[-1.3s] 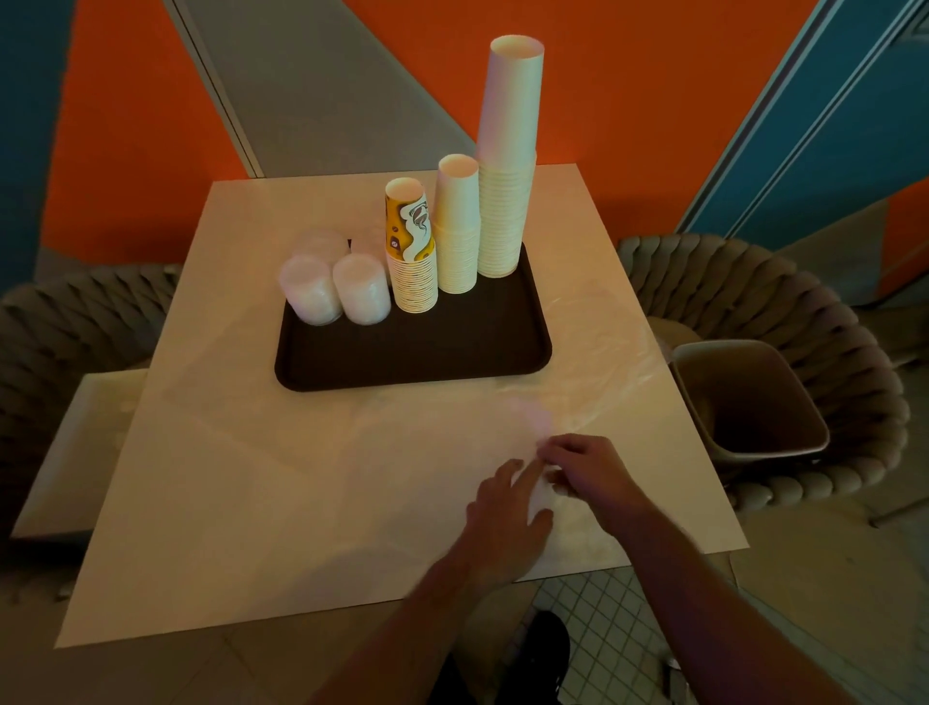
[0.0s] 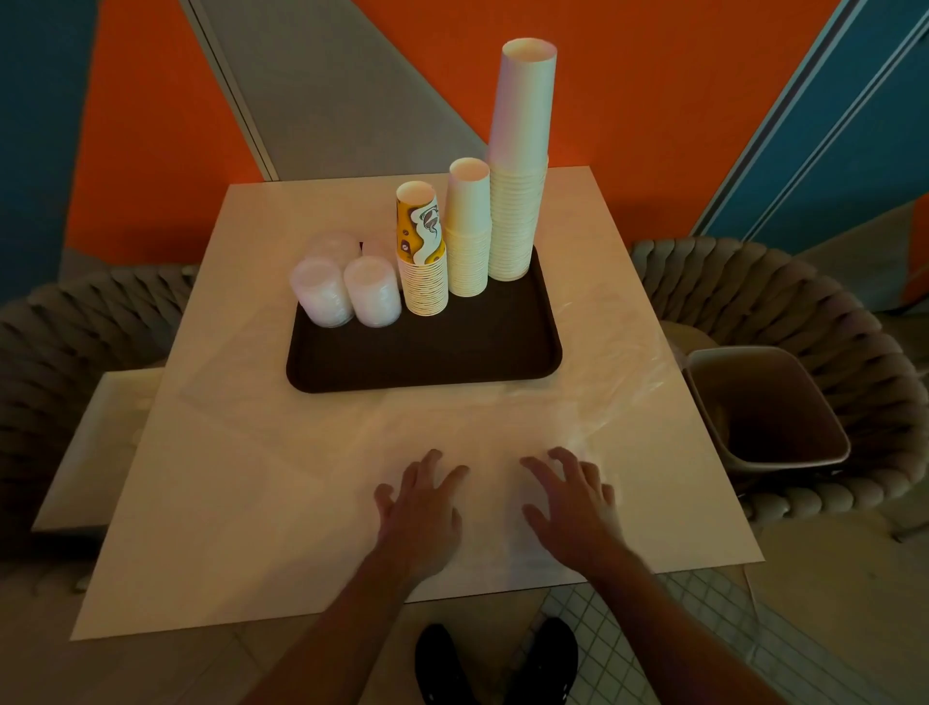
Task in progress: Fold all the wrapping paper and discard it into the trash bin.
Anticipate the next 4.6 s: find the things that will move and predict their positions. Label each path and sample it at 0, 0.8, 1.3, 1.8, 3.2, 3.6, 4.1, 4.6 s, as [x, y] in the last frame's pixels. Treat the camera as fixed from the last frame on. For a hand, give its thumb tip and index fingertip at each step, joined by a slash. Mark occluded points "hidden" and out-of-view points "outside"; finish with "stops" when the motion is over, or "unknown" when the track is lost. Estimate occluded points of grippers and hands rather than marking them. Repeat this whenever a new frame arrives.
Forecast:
clear plastic wrapping sheet: [486, 472] [458, 474] [452, 478] [502, 488] [485, 456] [437, 483] [428, 493] [437, 486]
left hand: [456, 503]/[466, 459] [402, 474]/[384, 436] [514, 521]/[501, 474] [468, 499]/[472, 447] [427, 444]/[395, 402] [356, 466]/[332, 421] [335, 457]/[311, 421] [357, 440]/[346, 436]
right hand: [521, 504]/[524, 454] [512, 506]/[525, 460] [491, 470]/[491, 478] [556, 475]/[555, 469] [443, 486]/[439, 484] [442, 485]/[434, 465] [509, 446]/[511, 412] [516, 433]/[522, 434]

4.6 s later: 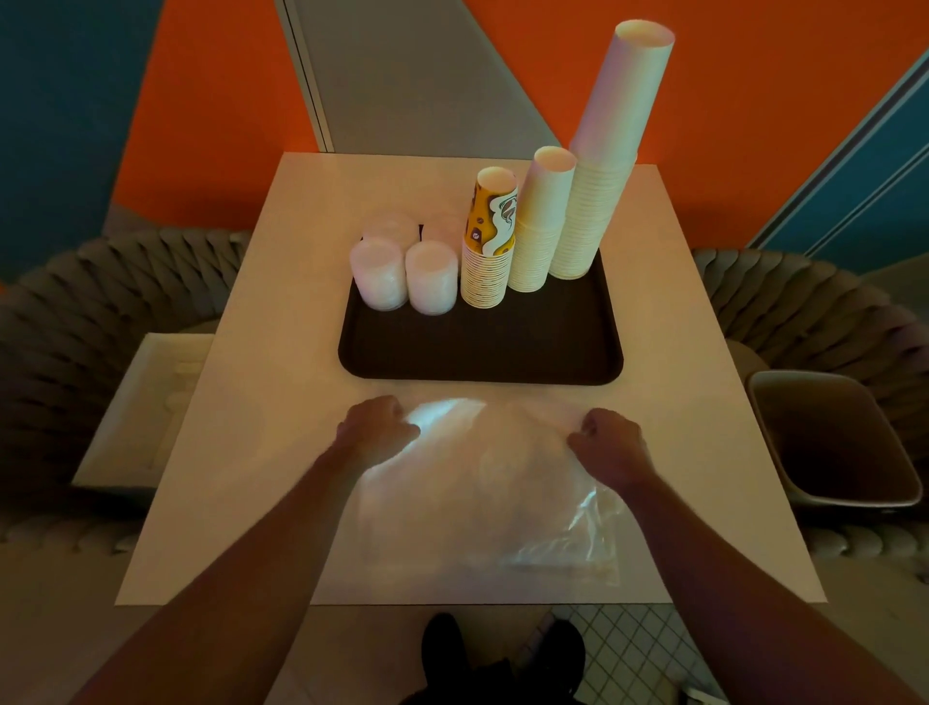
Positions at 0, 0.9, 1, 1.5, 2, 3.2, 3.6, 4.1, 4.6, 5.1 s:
clear plastic wrapping sheet: [488, 487] [502, 491] [504, 492] [513, 489] [479, 523] [549, 443] [627, 408] [827, 351] [923, 436] [910, 401]
left hand: [409, 432]/[398, 426] [421, 466]/[390, 418] [425, 470]/[388, 410] [462, 464]/[479, 422] [482, 455]/[466, 426] [512, 442]/[524, 438] [623, 405]/[601, 380] [787, 357]/[803, 331] [910, 353]/[889, 370] [901, 369]/[889, 363]
right hand: [572, 441]/[579, 442] [587, 465]/[605, 426] [592, 464]/[609, 425] [565, 453]/[565, 397] [448, 497]/[474, 394] [593, 434]/[579, 419] [694, 423]/[677, 401] [888, 370]/[883, 351] outside outside/[886, 351]

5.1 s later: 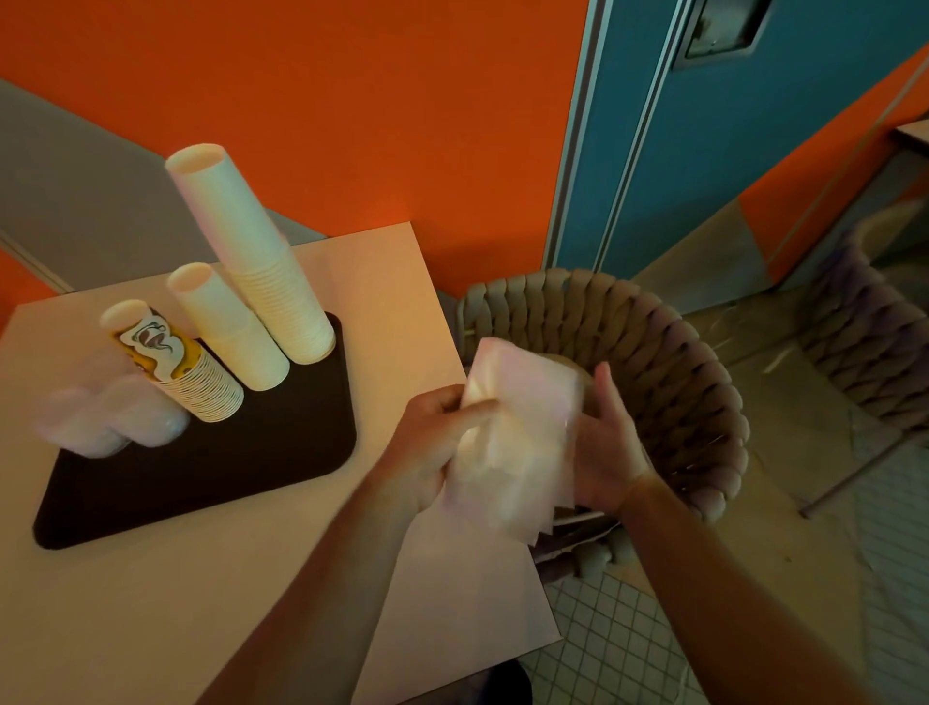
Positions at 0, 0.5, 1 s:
clear plastic wrapping sheet: [515, 436] [532, 459] [541, 441]
left hand: [499, 408]/[500, 402] [518, 438]/[496, 382] [519, 431]/[516, 376]
right hand: [584, 366]/[503, 387] [548, 434]/[559, 416] [568, 440]/[565, 419]

